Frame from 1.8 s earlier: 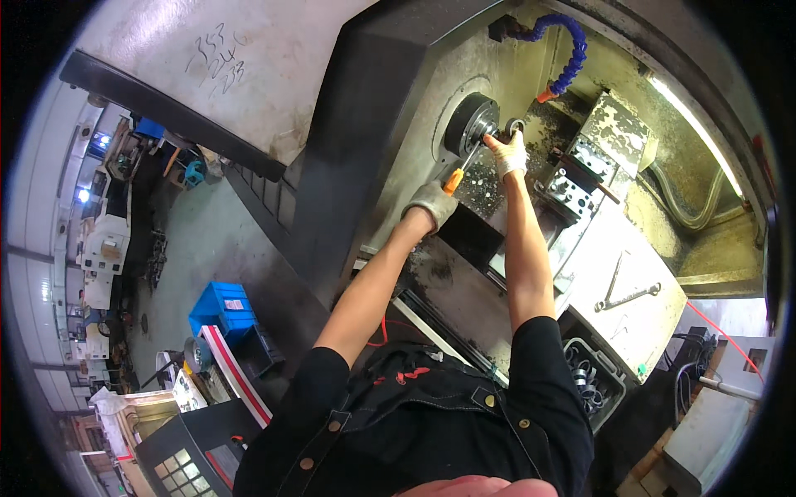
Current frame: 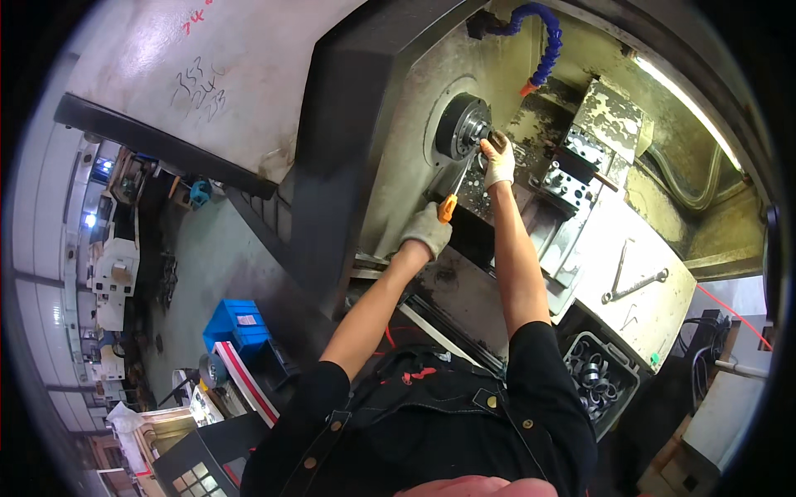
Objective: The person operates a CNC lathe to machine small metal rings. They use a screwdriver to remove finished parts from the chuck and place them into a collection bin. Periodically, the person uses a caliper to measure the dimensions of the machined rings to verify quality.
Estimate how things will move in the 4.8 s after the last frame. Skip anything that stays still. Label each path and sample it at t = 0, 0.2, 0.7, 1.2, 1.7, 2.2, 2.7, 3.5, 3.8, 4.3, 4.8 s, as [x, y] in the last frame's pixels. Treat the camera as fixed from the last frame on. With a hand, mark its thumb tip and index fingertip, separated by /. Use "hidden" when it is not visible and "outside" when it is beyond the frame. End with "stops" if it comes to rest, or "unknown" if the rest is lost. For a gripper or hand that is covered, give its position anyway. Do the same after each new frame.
orange-handled screwdriver: [453, 198] [451, 208] [449, 229] [455, 216] [389, 322] [255, 230] [244, 210] [277, 195] [268, 180] [310, 315] [361, 364]
dark lathe sliding door with grid window: [323, 211] [323, 211] [323, 211] [323, 211] [323, 211] [323, 211] [323, 211] [323, 211] [312, 225] [298, 279] [395, 290]
small metal ring: [496, 138] [496, 137] [493, 136] [493, 135] [481, 132] [488, 129] [483, 131] [476, 131] [476, 131] hidden hidden
small metal ring: [484, 160] [481, 160] hidden hidden hidden hidden hidden [474, 235] [390, 332] [424, 363] [491, 412]
left hand: [443, 221]/[434, 212] [442, 232]/[434, 220] [444, 251]/[437, 241] [448, 238]/[441, 229] [397, 332]/[398, 316] [253, 251]/[245, 227] [254, 215]/[244, 194] [277, 216]/[266, 197] [274, 213]/[264, 188] [331, 329]/[308, 301] [359, 375]/[357, 363]
right hand: [482, 140]/[494, 132] [483, 138]/[496, 128] [478, 145]/[488, 126] [480, 143]/[490, 126] [479, 136]/[485, 132] [487, 131]/[492, 128] [486, 136]/[489, 136] [452, 211]/[448, 196] [361, 314]/[361, 288] [403, 343]/[410, 336] [502, 391]/[503, 391]

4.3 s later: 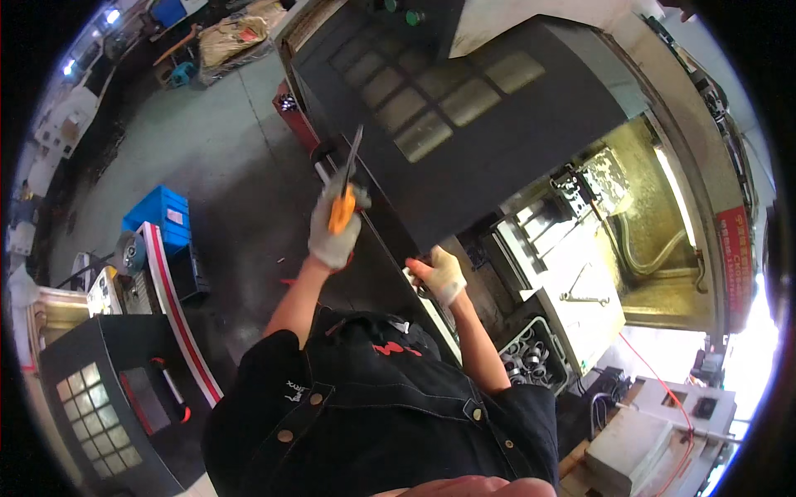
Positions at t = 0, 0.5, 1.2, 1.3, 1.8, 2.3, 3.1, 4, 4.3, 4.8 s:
orange-handled screwdriver: [345, 193] [347, 277] [215, 261] [200, 273] [168, 276] [174, 286] [175, 338] [189, 387] [150, 401] [129, 425]
dark lathe sliding door with grid window: [435, 130] [466, 196] [133, 246] [133, 246] hidden hidden hidden hidden hidden hidden
grey lathe sliding door with grid window: [112, 404] [112, 404] [112, 404] [112, 404] [112, 404] [112, 404] [108, 414] [142, 479] [143, 494] [143, 494]
small metal ring: [423, 290] [461, 362] [218, 260] [205, 273] [165, 257] [150, 244] hidden [156, 401] [167, 393] [156, 373]
left hand: [355, 218]/[355, 176] [335, 291]/[345, 273] [223, 280]/[209, 261] [210, 288]/[196, 273] [176, 285]/[168, 280] [180, 293]/[178, 294] [186, 342]/[176, 341] [197, 385]/[186, 388] [156, 395]/[154, 404] [136, 424]/[142, 428]
right hand: [411, 262]/[416, 260] [480, 340]/[477, 343] [208, 252]/[204, 242] [193, 266]/[190, 264] [156, 250]/[158, 262] [145, 236]/[148, 244] [118, 303]/[119, 308] [151, 398]/[156, 406] [160, 394]/[167, 395] [151, 369]/[158, 371]

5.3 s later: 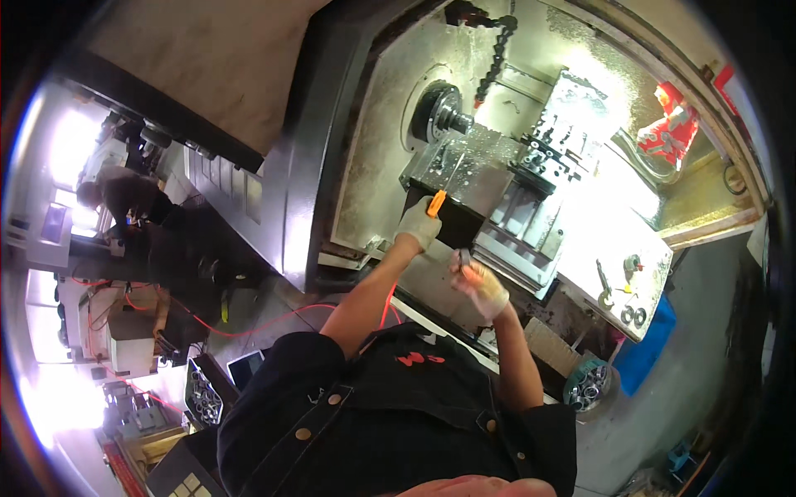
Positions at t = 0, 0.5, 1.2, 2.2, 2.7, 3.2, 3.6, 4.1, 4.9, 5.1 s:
orange-handled screwdriver: [440, 194] [421, 214] [444, 158] [439, 190] [430, 198] [402, 262] [237, 257] [270, 171] [283, 173] [296, 168]
grey lathe sliding door with grid window: [267, 205] [267, 205] [267, 205] [267, 205] [267, 205] [267, 205] [267, 205] [267, 205] [267, 205] [244, 202]
small metal ring: [463, 258] [497, 136] [477, 154] [478, 139] [477, 127] [469, 125] [478, 121] [477, 120] hidden hidden
small metal ring: [465, 124] [465, 124] [472, 165] [476, 163] hidden hidden hidden [472, 146] [359, 273] [325, 313]
left hand: [433, 215]/[433, 201] [414, 241]/[414, 222] [431, 182]/[429, 171] [428, 210]/[428, 199] [424, 221]/[421, 206] [402, 288]/[402, 265] [247, 263]/[239, 236] [255, 187]/[256, 169] [264, 198]/[266, 173] [269, 195]/[277, 173]
right hand: [468, 268]/[458, 266] [482, 126]/[481, 128] [481, 146]/[475, 149] [476, 135]/[477, 135] [464, 135]/[479, 116] [462, 131]/[471, 118] [476, 126]/[485, 109] [480, 117]/[481, 121] [381, 252]/[384, 234] [339, 289]/[355, 274]

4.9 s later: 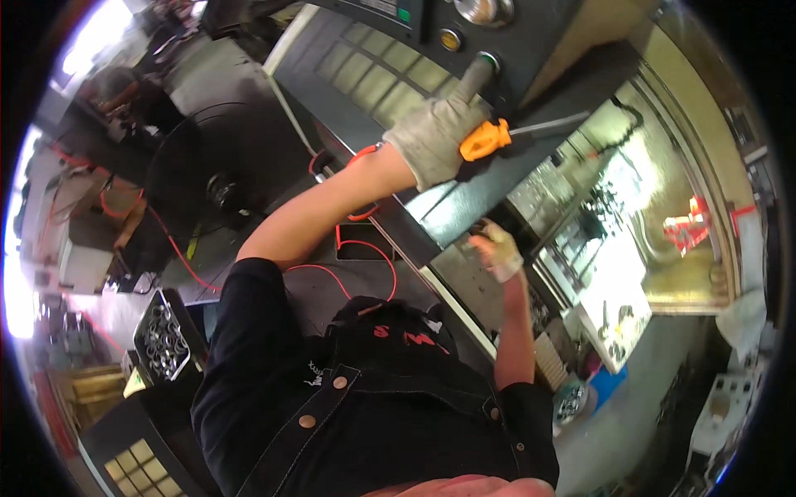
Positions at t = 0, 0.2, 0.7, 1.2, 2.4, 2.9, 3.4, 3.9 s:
orange-handled screwdriver: [507, 133] [521, 138] [418, 271] [460, 359] [480, 424] [430, 444] [362, 416] [296, 430]
grey lathe sliding door with grid window: [410, 124] [412, 127] [448, 151] [550, 228] [567, 236] [567, 236] [567, 236] hidden
small metal ring: [471, 251] [437, 279] [450, 300] hidden hidden hidden hidden hidden
left hand: [461, 139]/[483, 120] [467, 140]/[486, 126] [410, 293]/[428, 267] [451, 358]/[472, 358] [473, 421]/[485, 422] [428, 429]/[432, 436] [369, 405]/[366, 418] [301, 419]/[291, 427]
right hand: [474, 238]/[474, 222] [431, 259]/[440, 249] [451, 280]/[462, 270] [499, 344]/[515, 333] [505, 422]/[505, 414] [400, 461]/[401, 459] [278, 364]/[278, 362] [181, 339]/[178, 335]

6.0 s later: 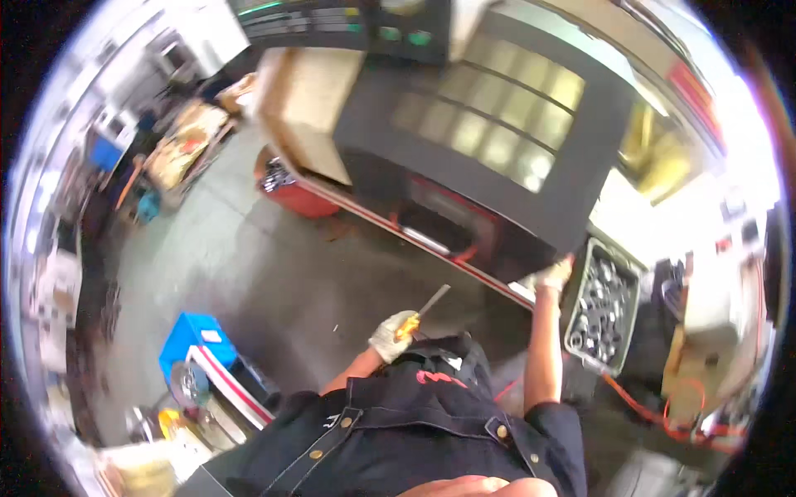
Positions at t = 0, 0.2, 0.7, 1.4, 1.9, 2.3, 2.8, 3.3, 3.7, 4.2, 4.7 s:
orange-handled screwdriver: [417, 318] [403, 314] [442, 302] [523, 143] [493, 142] [487, 160] [481, 158] [483, 154] [458, 155] [468, 183] [478, 156]
dark lathe sliding door with grid window: [479, 143] [462, 139] [429, 114] [401, 102] stops
small metal ring: hidden hidden [481, 208] [540, 254] [538, 261] [530, 260] [525, 258] [537, 275] [521, 279] [507, 200] [519, 117]
left hand: [410, 336]/[419, 319] [401, 332]/[404, 313] [436, 317]/[444, 297] [518, 151]/[512, 150] [502, 159]/[492, 146] [484, 175]/[483, 163] [476, 175]/[475, 164] [477, 173]/[478, 155] [473, 186]/[470, 177] [466, 201]/[460, 190] [474, 173]/[466, 166]
right hand: [572, 250]/[564, 241] [547, 230]/[538, 221] [491, 208]/[480, 212] [543, 253]/[537, 253] [539, 262]/[530, 258] [529, 258]/[523, 258] [523, 255]/[517, 258] [543, 267]/[535, 267] [528, 281]/[519, 279] [503, 202]/[496, 200] [505, 105]/[509, 115]

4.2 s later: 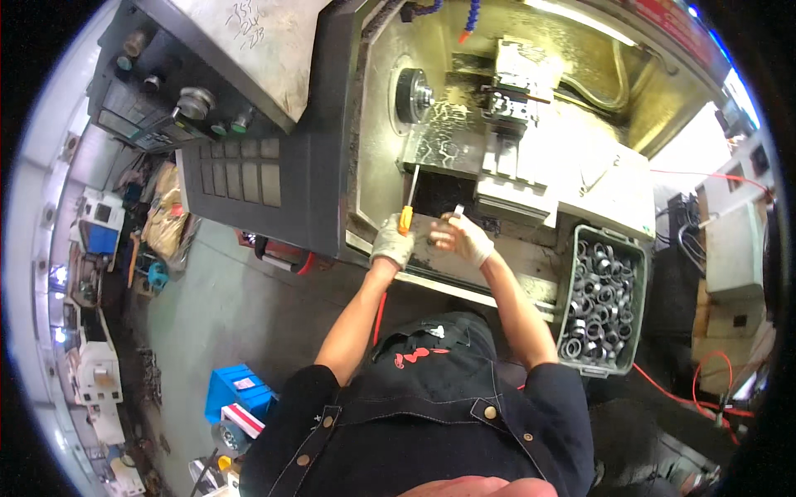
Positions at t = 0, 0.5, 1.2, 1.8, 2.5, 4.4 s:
orange-handled screwdriver: [408, 209] [409, 175] [415, 156] [417, 140] [424, 158] [423, 139]
small metal ring: [427, 96] [427, 96] [431, 98] [442, 110] [444, 116] hidden
small metal ring: [458, 212] [457, 100] [447, 99] [442, 106] [441, 110] [440, 101]
left hand: [409, 230]/[402, 218] [408, 197]/[400, 191] [413, 178]/[405, 173] [414, 162]/[407, 156] [425, 178]/[415, 172] [421, 160]/[411, 155]
right hand: [452, 217]/[445, 216] [433, 95]/[446, 101] [428, 96]/[430, 102] [441, 102]/[437, 106] [439, 105]/[437, 107] [430, 108]/[433, 97]

